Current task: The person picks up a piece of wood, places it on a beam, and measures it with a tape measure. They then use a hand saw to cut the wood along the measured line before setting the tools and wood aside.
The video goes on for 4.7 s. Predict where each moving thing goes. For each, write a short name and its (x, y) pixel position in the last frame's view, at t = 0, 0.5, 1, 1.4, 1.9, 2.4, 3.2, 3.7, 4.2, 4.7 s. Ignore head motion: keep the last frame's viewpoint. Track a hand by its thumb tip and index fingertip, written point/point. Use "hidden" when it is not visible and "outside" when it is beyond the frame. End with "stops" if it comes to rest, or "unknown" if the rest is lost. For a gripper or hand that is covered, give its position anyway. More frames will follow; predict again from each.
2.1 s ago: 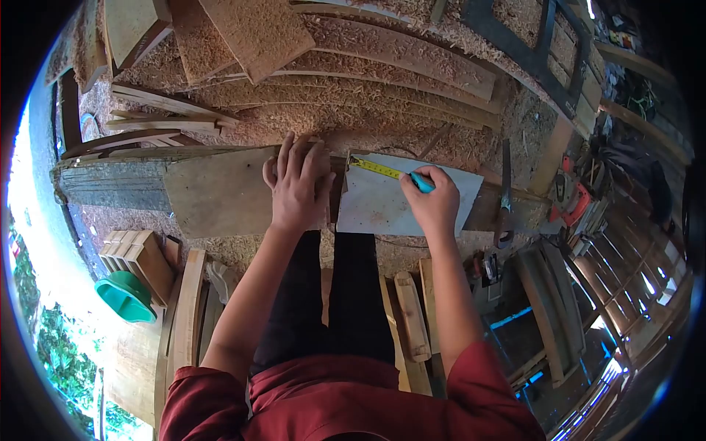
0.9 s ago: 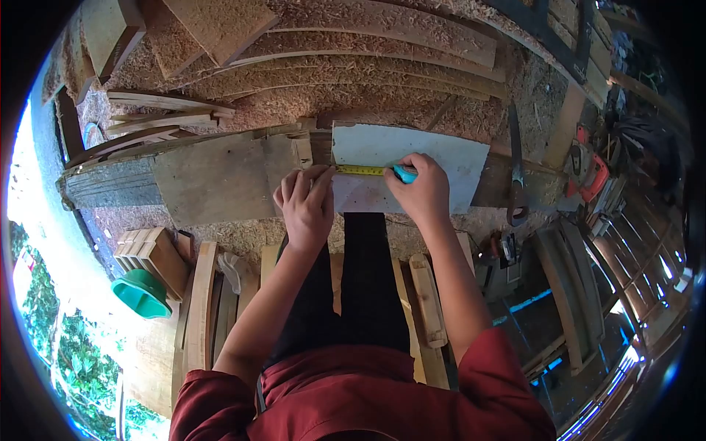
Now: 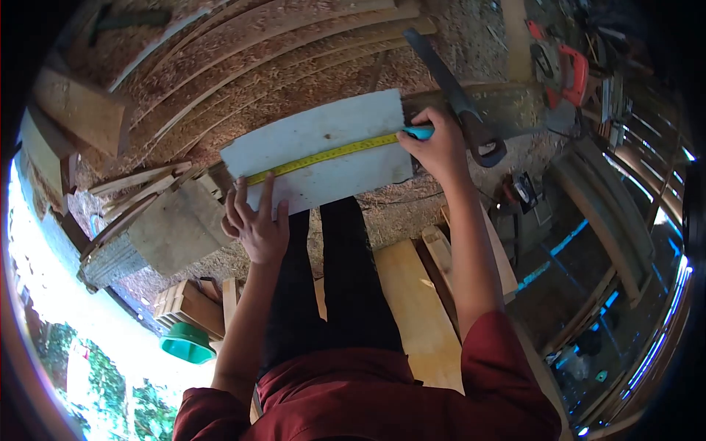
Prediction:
hand saw with wooden handle: (459, 101) (459, 101) (459, 101) (459, 101) (459, 101) (459, 101) (453, 103) (467, 114) (454, 122) (419, 146)
left hand: (284, 200)/(272, 175) (309, 190)/(285, 166) (336, 186)/(316, 160) (338, 178)/(329, 153) (355, 179)/(336, 150) (362, 180)/(349, 150) (382, 142)/(380, 117) (384, 124)/(377, 95) (381, 123)/(371, 91) (373, 123)/(365, 93)
right hand: (401, 134)/(419, 126) (410, 133)/(422, 122) (413, 131)/(428, 120) (411, 137)/(423, 120) (420, 146)/(423, 114) (451, 158)/(474, 115) (473, 159)/(481, 149) (471, 152)/(480, 151) (470, 193)/(475, 190) (440, 220)/(442, 219)

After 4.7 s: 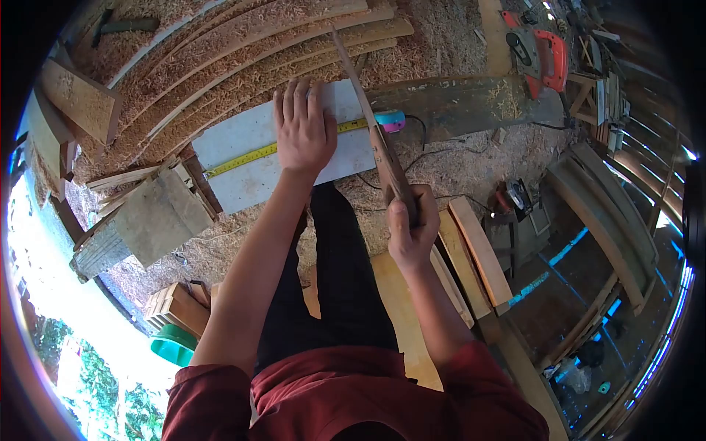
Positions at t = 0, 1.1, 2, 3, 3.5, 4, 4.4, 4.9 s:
hand saw with wooden handle: (374, 130) (375, 154) (368, 162) (363, 164) stops
left hand: (328, 111)/(317, 81) (343, 118)/(324, 82) stops
right hand: (391, 202)/(395, 203) (384, 223)/(390, 227) (379, 229)/(387, 231) (371, 228)/(379, 229) stops

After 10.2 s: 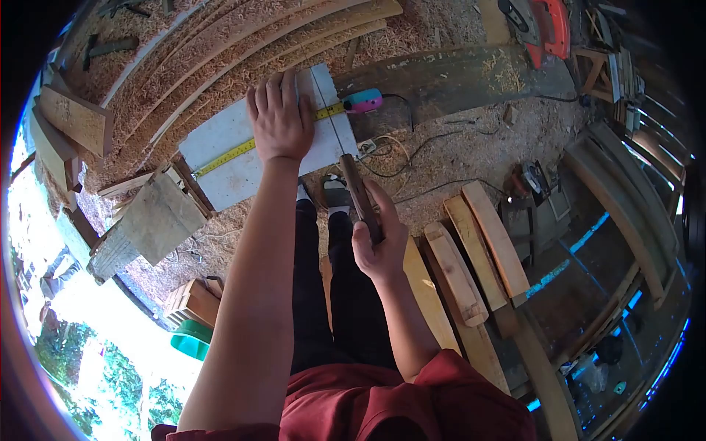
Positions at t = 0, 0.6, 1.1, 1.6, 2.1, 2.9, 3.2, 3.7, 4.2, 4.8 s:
hand saw with wooden handle: (345, 157) (336, 139) (331, 128) (324, 118) (324, 115) (322, 110) (323, 106) (318, 97) stops
left hand: (302, 95)/(290, 68) (305, 94)/(292, 62) (305, 95)/(302, 61) (306, 96)/(302, 62) (307, 97)/(304, 60) (305, 97)/(304, 59) (305, 100)/(302, 61) (305, 103)/(301, 62) (311, 101)/(292, 64) (305, 101)/(290, 66)
right hand: (360, 222)/(372, 182) (354, 217)/(364, 161) (347, 212)/(363, 156) (336, 197)/(353, 142) (334, 191)/(350, 137) (333, 184)/(347, 131) (333, 176)/(347, 125) (331, 166)/(343, 118) (331, 162)/(344, 114) (339, 166)/(345, 119)

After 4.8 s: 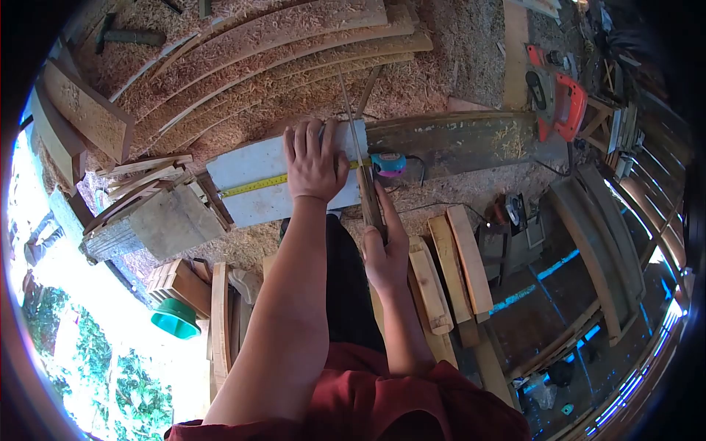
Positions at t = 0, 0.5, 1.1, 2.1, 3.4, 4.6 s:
hand saw with wooden handle: (361, 163) (358, 135) (366, 131) (382, 143) (438, 158) (442, 167)
left hand: (340, 152)/(333, 118) (341, 155)/(323, 116) (328, 150)/(323, 133) (322, 150)/(309, 122) (340, 140)/(314, 125) (326, 138)/(303, 123)
right hand: (369, 230)/(377, 188) (368, 197)/(375, 154) (363, 170)/(379, 141) (384, 197)/(396, 167) (360, 184)/(389, 161) (372, 174)/(391, 149)

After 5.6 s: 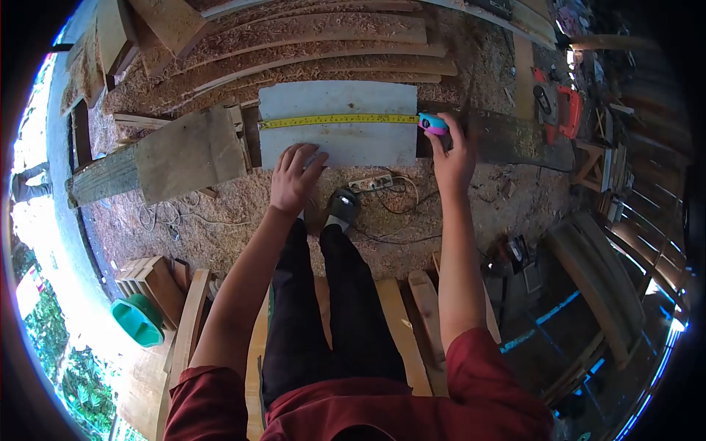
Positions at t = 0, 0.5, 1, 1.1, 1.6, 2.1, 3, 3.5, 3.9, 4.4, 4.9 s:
white rectangular wooden board: (339, 123) (335, 122) (342, 103) (343, 103) (352, 103) (339, 78) (333, 130) (334, 132) (336, 127) (336, 110) (339, 95)
teal and pink tape measure: (432, 125) (420, 130) (475, 150) (469, 154) (450, 147) (425, 144) (434, 142) stops
hand saw with wooden handle: (471, 123) (450, 122) (501, 146) (497, 146) (482, 134) (469, 122) (470, 134) (422, 123) (423, 126) (424, 99) (410, 84)
left hand: (318, 170)/(324, 153) (308, 166)/(317, 148) (308, 116)/(313, 100) (308, 118)/(314, 101) (332, 122)/(344, 105) (294, 84)/(298, 67) (317, 181)/(321, 158) (362, 102)/(355, 81) (360, 98)/(361, 80) (374, 86)/(376, 78) (368, 81)/(367, 75)
right hand: (427, 132)/(442, 114) (410, 138)/(430, 120) (465, 158)/(489, 148) (460, 161)/(484, 151) (445, 155)/(459, 143) (414, 154)/(433, 139) (447, 156)/(453, 151) (418, 178)/(416, 172) (433, 189)/(447, 176) (445, 145)/(454, 137) (431, 119)/(443, 105)

